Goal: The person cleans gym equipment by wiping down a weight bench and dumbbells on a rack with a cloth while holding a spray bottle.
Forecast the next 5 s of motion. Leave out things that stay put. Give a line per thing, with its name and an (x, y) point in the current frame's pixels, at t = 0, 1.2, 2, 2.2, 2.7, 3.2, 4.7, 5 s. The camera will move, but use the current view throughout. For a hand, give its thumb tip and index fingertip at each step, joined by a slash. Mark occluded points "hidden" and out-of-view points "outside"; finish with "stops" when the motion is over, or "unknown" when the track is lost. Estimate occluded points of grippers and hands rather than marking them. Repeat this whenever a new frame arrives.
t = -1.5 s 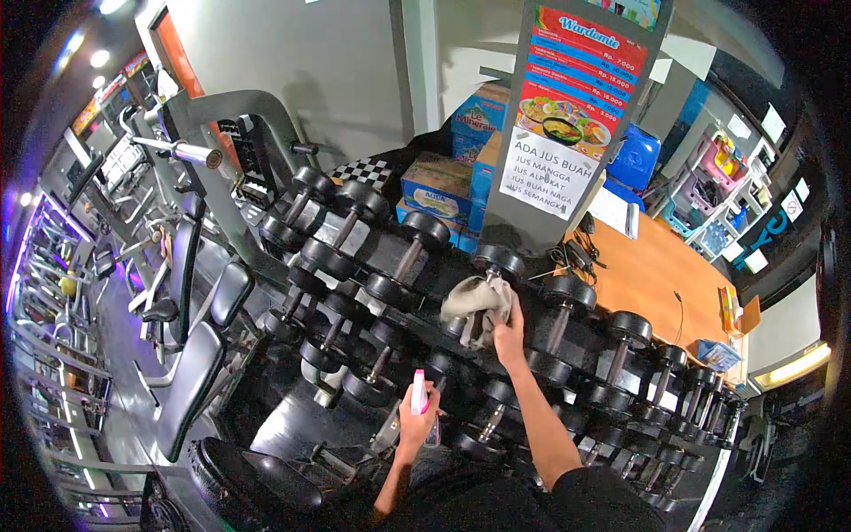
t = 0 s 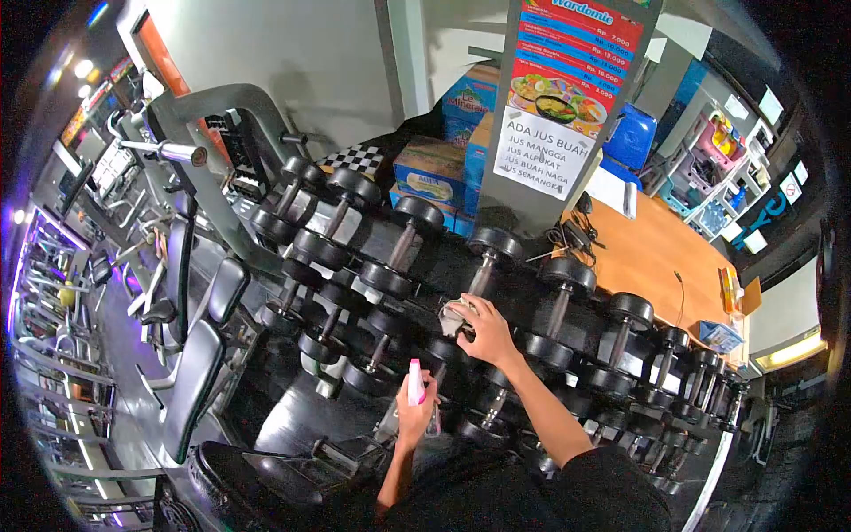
gray cleaning cloth: (453, 317) (445, 311) (505, 387) (508, 399) (484, 401) (491, 399) (471, 355) (459, 341)
spray bottle with pink nozzle: (418, 386) (414, 385) (442, 400) (441, 402) (441, 398) (446, 389) (441, 420) (441, 419)
left hand: (433, 379)/(428, 370) (431, 378)/(425, 370) (457, 395)/(452, 389) (456, 399)/(451, 393) (454, 395)/(448, 391) (455, 385)/(449, 381) (453, 418)/(449, 410) (452, 417)/(449, 409)
right hand: (465, 328)/(456, 303) (454, 324)/(444, 302) (510, 390)/(517, 380) (513, 395)/(522, 385) (488, 398)/(494, 390) (494, 396)/(499, 389) (473, 362)/(478, 347) (460, 349)/(465, 335)

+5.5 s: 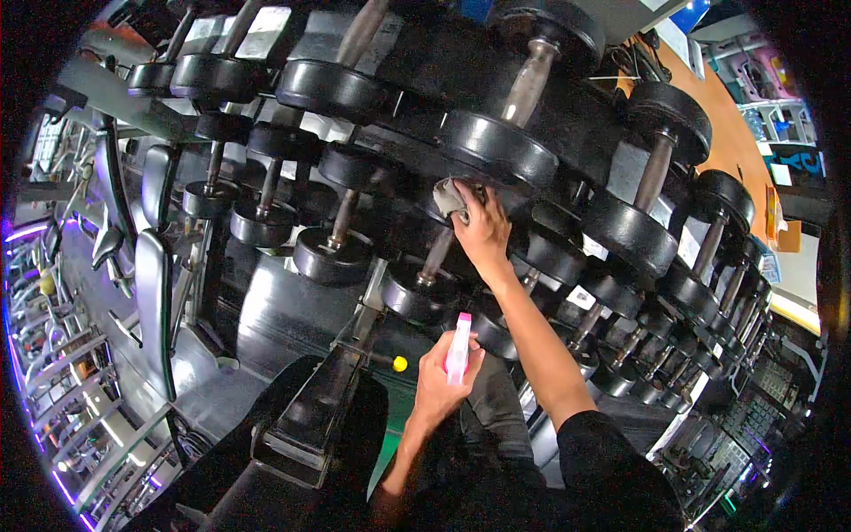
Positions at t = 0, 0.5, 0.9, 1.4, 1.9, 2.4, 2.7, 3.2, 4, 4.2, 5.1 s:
gray cleaning cloth: (451, 198) (449, 197) (453, 201) (486, 226) (452, 198) (452, 199) (405, 204) (465, 225) (467, 214) (503, 231) (467, 190)
left hand: (480, 351)/(473, 335) (482, 351)/(473, 341) (479, 353)/(473, 338) (476, 352)/(468, 340) (475, 351)/(467, 336) (473, 349)/(466, 334) (473, 349)/(466, 336) (463, 342)/(455, 329) (465, 344)/(457, 330) (466, 342)/(458, 329) (464, 347)/(456, 336)
right hand: (457, 209)/(460, 177) (456, 210)/(460, 178) (462, 219)/(465, 187) (490, 240)/(499, 211) (462, 215)/(468, 183) (460, 212)/(463, 180) (425, 208)/(405, 194) (481, 246)/(472, 221) (475, 238)/(477, 210) (498, 234)/(507, 224) (425, 157)/(430, 152)

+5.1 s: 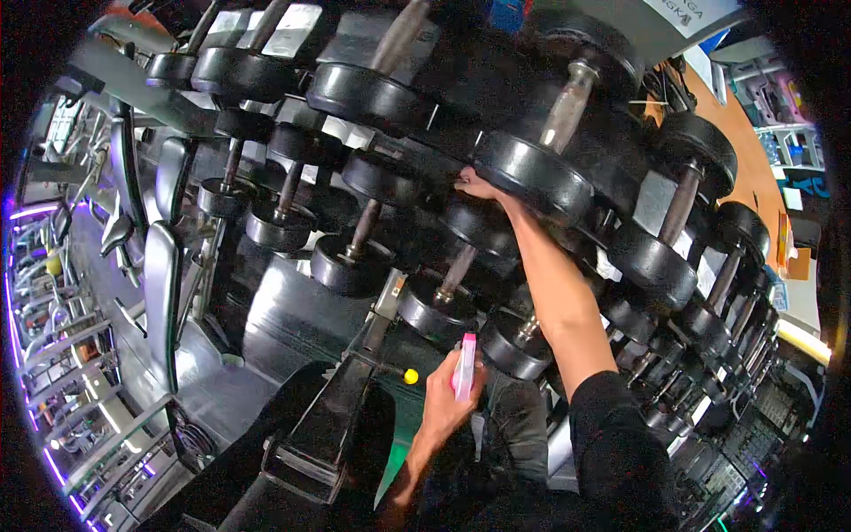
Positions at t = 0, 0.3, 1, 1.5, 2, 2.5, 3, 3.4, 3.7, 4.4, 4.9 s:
gray cleaning cloth: (491, 208) (480, 195) (515, 219) (543, 240) (524, 228) (501, 215) (473, 201) (503, 237) (522, 262) (495, 266) (426, 262)
spray bottle with pink nozzle: (464, 368) (469, 363) (485, 367) (496, 371) (503, 377) (497, 377) (494, 375) (480, 373) (472, 367) (461, 370) (429, 374)
left hand: (484, 369)/(476, 357) (489, 363)/(480, 347) (506, 368)/(498, 352) (512, 372)/(506, 356) (518, 379)/(513, 366) (517, 380)/(509, 367) (513, 376)/(508, 361) (501, 374)/(494, 359) (491, 365)/(486, 353) (483, 369)/(476, 354) (457, 361)/(446, 347)
right hand: (450, 171)/(455, 166) (525, 170)/(527, 170) (533, 180)/(536, 176) (529, 203)/(530, 197) (518, 204)/(521, 196) (515, 197)/(518, 193) (488, 209)/(492, 195) (510, 204)/(516, 195) (521, 263)/(526, 268) (505, 260)/(500, 251) (441, 246)/(427, 237)

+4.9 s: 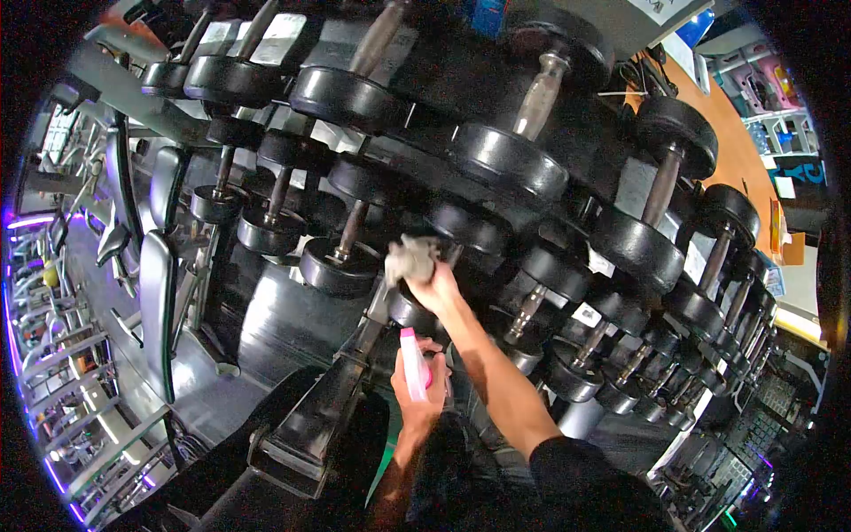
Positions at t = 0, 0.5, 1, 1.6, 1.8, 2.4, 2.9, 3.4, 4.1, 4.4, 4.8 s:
gray cleaning cloth: (412, 261) (450, 254) (519, 337) (491, 307) (424, 269) (429, 275) (388, 263) (470, 289) (398, 295) (388, 273) (427, 295)
spray bottle with pink nozzle: (415, 367) (420, 362) (445, 352) (437, 353) (433, 355) (428, 354) (417, 354) (426, 357) (425, 375) stops
left hand: (442, 354)/(430, 340) (442, 351)/(432, 338) (463, 352)/(454, 341) (454, 354)/(446, 345) (451, 353)/(443, 345) (448, 351)/(440, 344) (439, 348)/(429, 339) (449, 351)/(439, 343) (443, 370)/(433, 363) stops
right hand: (427, 244)/(412, 235) (468, 256)/(460, 242) (549, 318)/(519, 307) (497, 303)/(498, 294) (450, 278)/(437, 266) (438, 270)/(433, 259) (389, 279)/(403, 274) (465, 285)/(476, 284) (422, 301)/(426, 290) (388, 287)/(405, 283) (442, 307)/(449, 298)

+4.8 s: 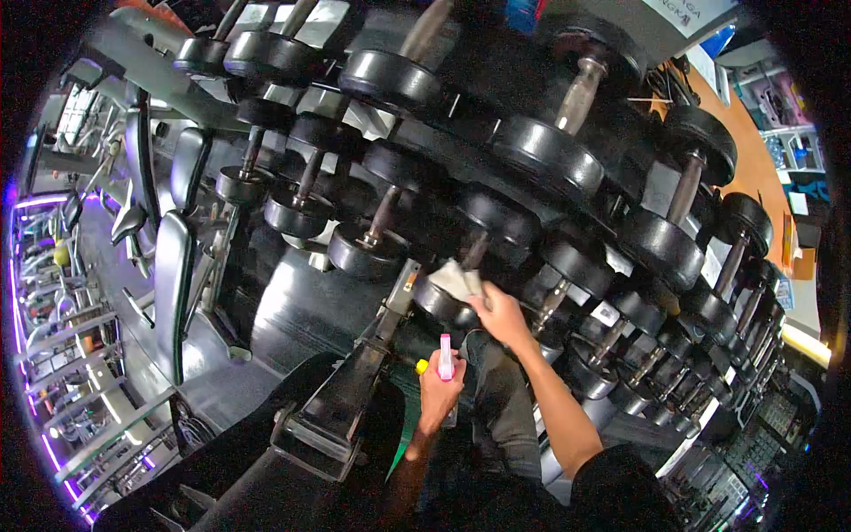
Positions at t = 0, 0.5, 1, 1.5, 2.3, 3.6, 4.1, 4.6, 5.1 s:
gray cleaning cloth: (457, 282) (522, 309) (432, 305) (421, 281) (465, 314) (420, 275) (446, 312) (484, 372) (512, 401)
spray bottle with pink nozzle: (445, 360) (454, 363) (414, 366) (411, 368) (420, 371) (401, 379) (405, 376) (443, 378) (462, 437)
left hand: (462, 358)/(454, 350) (471, 360)/(464, 358) (431, 349)/(420, 344) (425, 347)/(410, 340) (434, 352)/(422, 345) (412, 354)/(404, 349) (418, 354)/(402, 344) (460, 364)/(448, 349) (479, 422)/(459, 406)
right hand: (472, 295)/(479, 286) (545, 298)/(527, 293) (434, 330)/(431, 316) (400, 294)/(401, 287) (469, 329)/(477, 302) (407, 304)/(408, 297) (456, 336)/(442, 323) (497, 369)/(490, 362) (525, 400)/(514, 388)

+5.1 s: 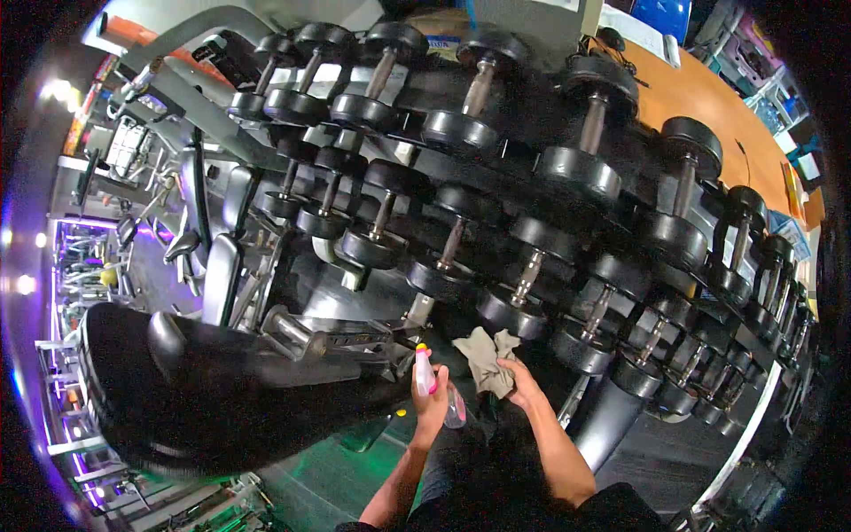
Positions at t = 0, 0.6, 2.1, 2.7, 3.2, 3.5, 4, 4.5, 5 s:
gray cleaning cloth: (487, 359) (474, 357) (430, 321) (421, 322) (427, 308) (419, 314) (404, 303) (402, 282) (417, 297)
spray bottle with pink nozzle: (429, 379) (420, 388) (408, 385) (412, 388) (412, 388) (409, 379) (403, 378) stops
left hand: (444, 365)/(427, 348) (439, 383)/(431, 376) (430, 379)/(425, 374) (430, 382)/(427, 375) (431, 383)/(423, 376) (429, 372)/(421, 366) (423, 369)/(417, 366) (417, 375)/(410, 367) (418, 367)/(414, 363)
right hand: (497, 356)/(490, 348) (487, 345)/(474, 341) (446, 315)/(437, 308) (441, 313)/(431, 309) (440, 300)/(437, 291) (441, 303)/(431, 298) (427, 302)/(419, 295) (426, 272)/(414, 266) (436, 305)/(431, 295)

